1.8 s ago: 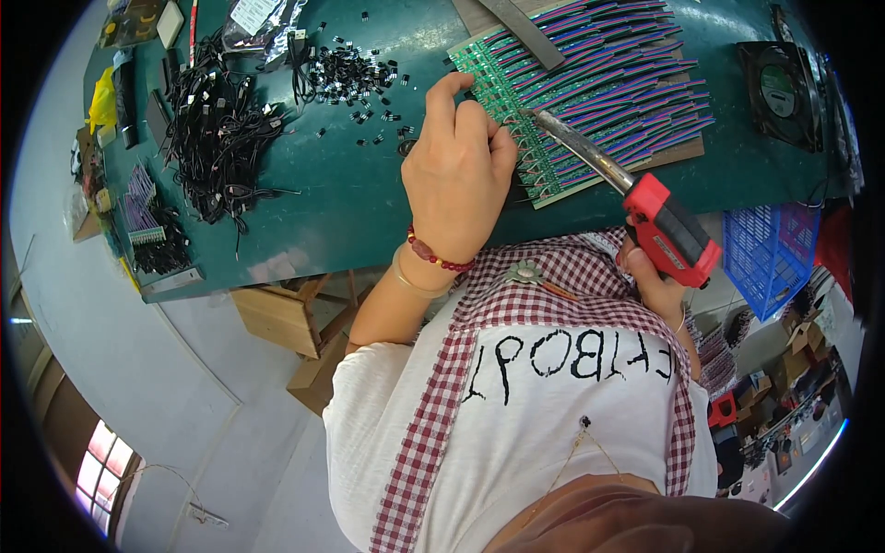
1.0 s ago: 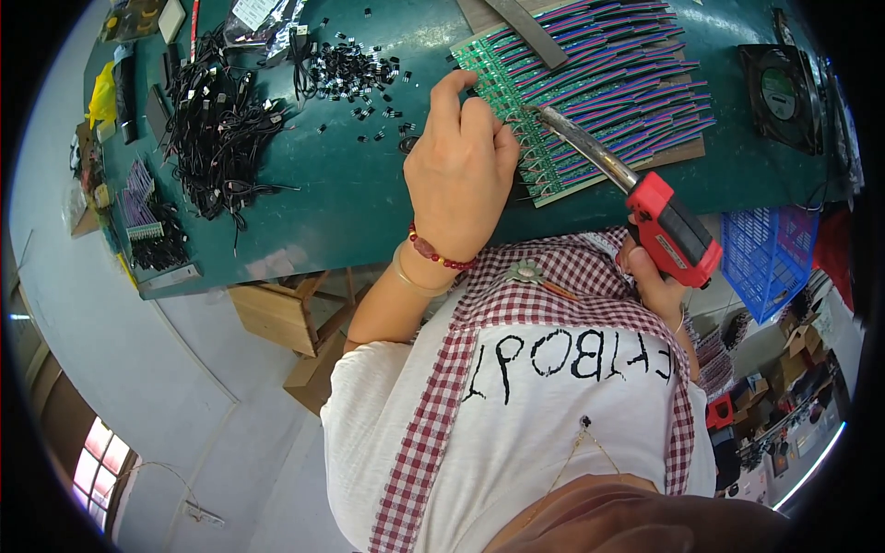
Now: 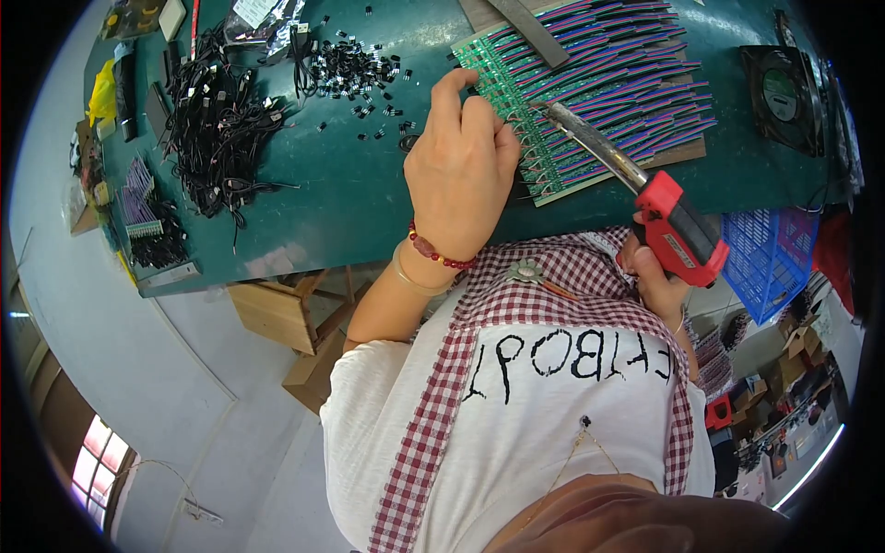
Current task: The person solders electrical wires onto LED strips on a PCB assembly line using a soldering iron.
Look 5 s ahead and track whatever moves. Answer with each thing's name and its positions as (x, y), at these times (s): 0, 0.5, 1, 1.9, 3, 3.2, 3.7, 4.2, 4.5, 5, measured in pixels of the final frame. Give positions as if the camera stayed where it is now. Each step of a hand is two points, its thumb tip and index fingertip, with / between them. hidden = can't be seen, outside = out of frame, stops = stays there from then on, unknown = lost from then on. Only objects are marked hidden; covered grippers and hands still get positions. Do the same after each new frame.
red soldering gun: (676, 227) (842, 279) hidden (698, 230) (658, 225) (660, 226) (656, 224) (693, 228) (695, 226) (722, 227)
black USB cable: (426, 141) (443, 144) (460, 146) (390, 148) (392, 132) (392, 130) (393, 130) (394, 129) (392, 129) (420, 135)
right hand: (631, 252)/(639, 214) (821, 271)/(822, 223) (831, 125)/(824, 132) (671, 257)/(661, 213) (626, 252)/(626, 220) (626, 254)/(627, 219) (624, 254)/(627, 216) (663, 252)/(654, 208) (665, 250)/(656, 206) (693, 247)/(680, 199)

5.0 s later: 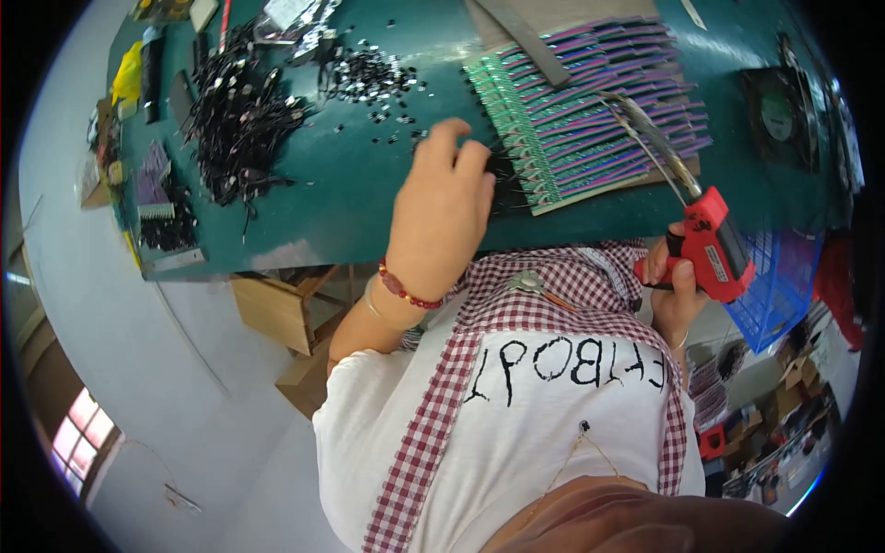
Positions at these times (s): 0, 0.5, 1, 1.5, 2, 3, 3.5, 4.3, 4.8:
red soldering gun: (714, 246) (743, 237) (744, 223) (638, 119) (677, 104) (655, 126) (646, 126) (660, 212) (662, 223)
black USB cable: (432, 145) (457, 154) (457, 154) hidden hidden hidden hidden hidden hidden
black USB cable: hidden (295, 108) (382, 129) (542, 174) (541, 201) (525, 172) (566, 186) hidden hidden
black USB cable: hidden hidden (399, 151) (431, 154) (431, 154) (431, 154) (431, 154) hidden hidden
left hand: (484, 175)/(480, 164) (294, 117)/(284, 95) (381, 141)/(378, 119) (533, 161)/(531, 177) (549, 176)/(542, 179) (556, 169)/(551, 160) (555, 184)/(552, 179) (493, 118)/(482, 116) (495, 116)/(486, 114)
right hand: (684, 264)/(674, 219) (719, 252)/(704, 208) (719, 240)/(698, 188) (559, 171)/(588, 110) (610, 147)/(621, 97) (589, 171)/(592, 155) (584, 172)/(598, 139) (625, 240)/(632, 213) (620, 252)/(630, 223)

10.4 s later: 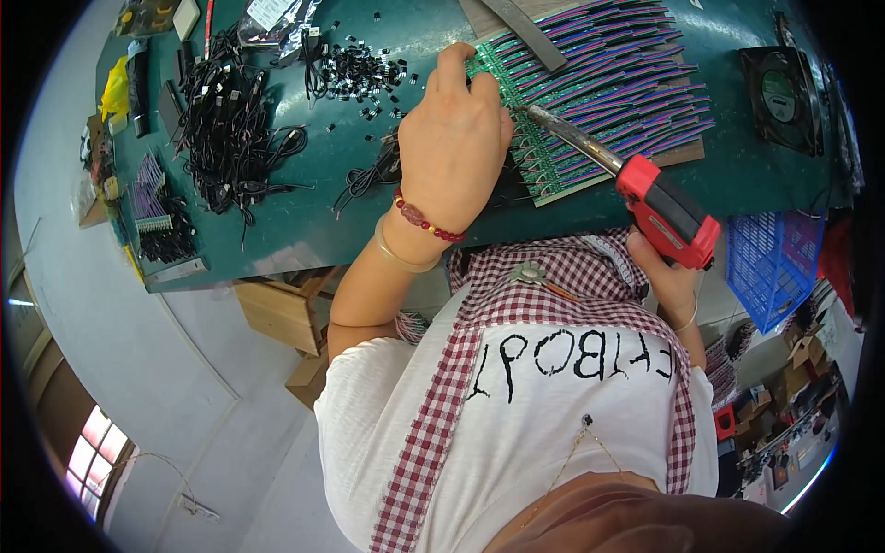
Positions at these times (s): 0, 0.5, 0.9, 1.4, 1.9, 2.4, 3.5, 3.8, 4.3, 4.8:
red soldering gun: (664, 209) (716, 213) hidden hidden hidden (854, 269) (714, 108) (739, 97) (682, 86) (684, 95)
black USB cable: hidden hidden hidden hidden hidden (348, 157) (561, 168) (525, 155) (533, 164) (482, 146)
left hand: (495, 112)/(481, 100) (496, 112)/(484, 102) (491, 111)/(482, 106) (481, 114)/(473, 112) (486, 151)/(485, 127) (351, 166)/(339, 159) (591, 166)/(586, 152) (559, 141)/(549, 134) (568, 150)/(559, 138) (514, 127)/(503, 122)
right hand: (628, 241)/(639, 207) (670, 234)/(680, 198) (851, 266)/(854, 225) (830, 125)/(826, 134) unknown

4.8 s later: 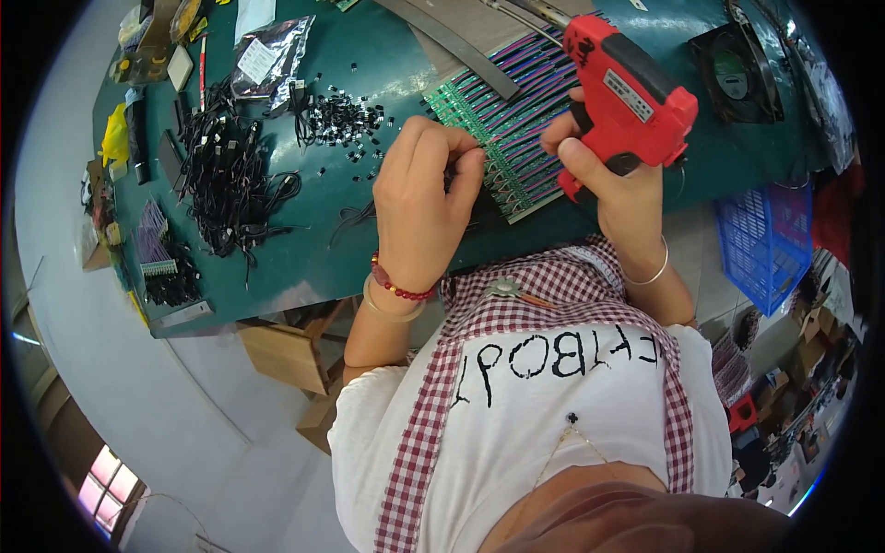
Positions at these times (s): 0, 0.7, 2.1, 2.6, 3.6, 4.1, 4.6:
red soldering gun: (625, 97) (625, 180) (617, 197) (629, 195) (624, 204) (633, 208) (624, 207)
black USB cable: (451, 176) (366, 176) (359, 154) (359, 152) hidden hidden hidden
left hand: (477, 155)/(466, 152) (448, 132)/(441, 129) (450, 128)/(445, 123) (450, 125)/(444, 122) (458, 127)/(454, 127) (460, 127)/(455, 130) unknown
right hand: (564, 149)/(572, 109) (592, 216)/(600, 193) (589, 231)/(594, 205) (594, 233)/(601, 208) (591, 242)/(596, 221) stops

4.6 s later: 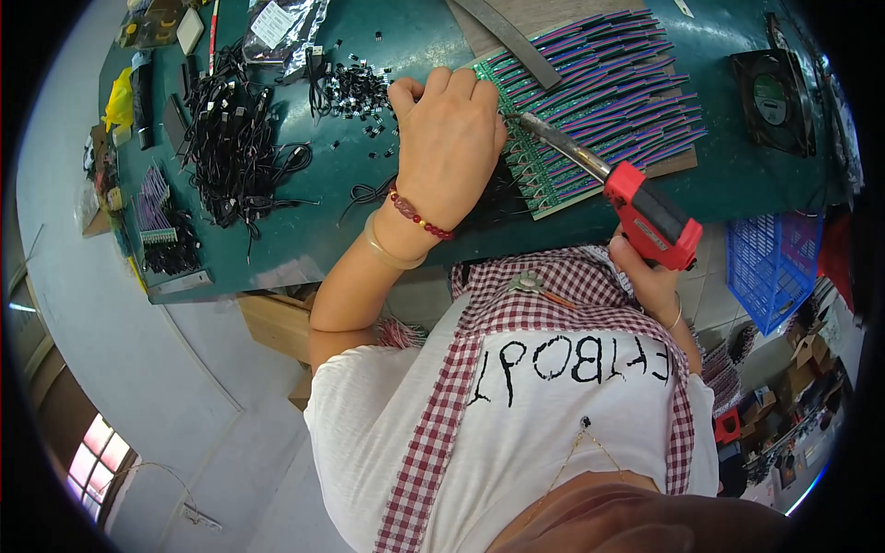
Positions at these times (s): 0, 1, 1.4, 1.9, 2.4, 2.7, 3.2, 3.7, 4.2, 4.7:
red soldering gun: (649, 214) (718, 153) (730, 144) (749, 150) (676, 140) (661, 141) (658, 137) (652, 109) (683, 103) (629, 109)
black USB cable: (369, 192) (369, 192) (369, 192) (349, 167) (511, 177) (545, 201) (537, 217) (546, 207) (521, 194) (541, 201)
right hand: (611, 247)/(618, 222) (683, 180)/(663, 138) (700, 171)/(684, 119) (722, 174)/(705, 132) (593, 180)/(614, 126) (585, 188)/(588, 170) (602, 188)/(611, 162) (596, 151)/(611, 127) (624, 144)/(638, 98) (586, 164)/(589, 148)

